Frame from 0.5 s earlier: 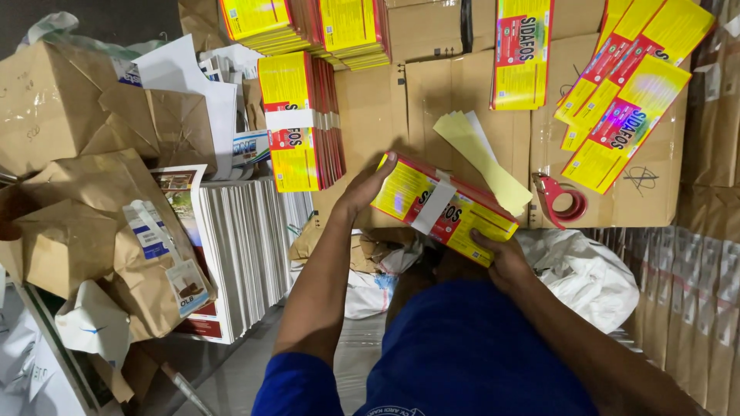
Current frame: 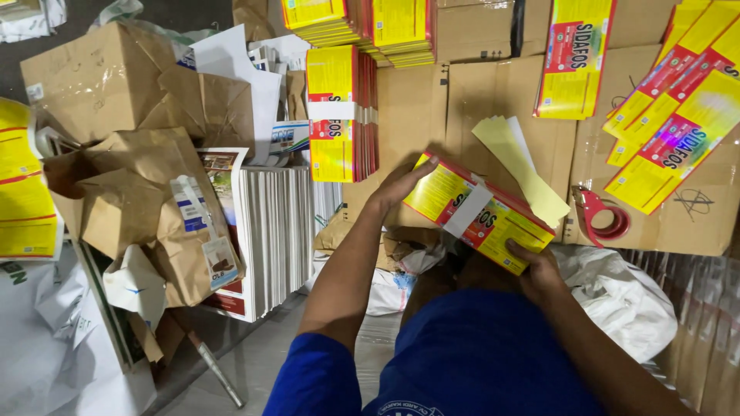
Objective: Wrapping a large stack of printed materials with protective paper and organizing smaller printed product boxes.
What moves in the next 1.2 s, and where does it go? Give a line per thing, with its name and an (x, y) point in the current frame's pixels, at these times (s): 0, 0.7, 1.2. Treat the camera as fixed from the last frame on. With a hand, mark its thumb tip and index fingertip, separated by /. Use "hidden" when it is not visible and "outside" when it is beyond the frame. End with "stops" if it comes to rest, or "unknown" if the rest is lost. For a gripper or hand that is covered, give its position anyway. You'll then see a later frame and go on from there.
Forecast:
banded bundle of yellow and red SIDAFOS labels: (478, 215) (484, 225) (488, 243)
left hand: (435, 158)/(428, 160) (440, 187)/(416, 169) (430, 227)/(405, 206)
right hand: (511, 245)/(507, 230) (526, 250)/(517, 233) (535, 265)/(536, 242)

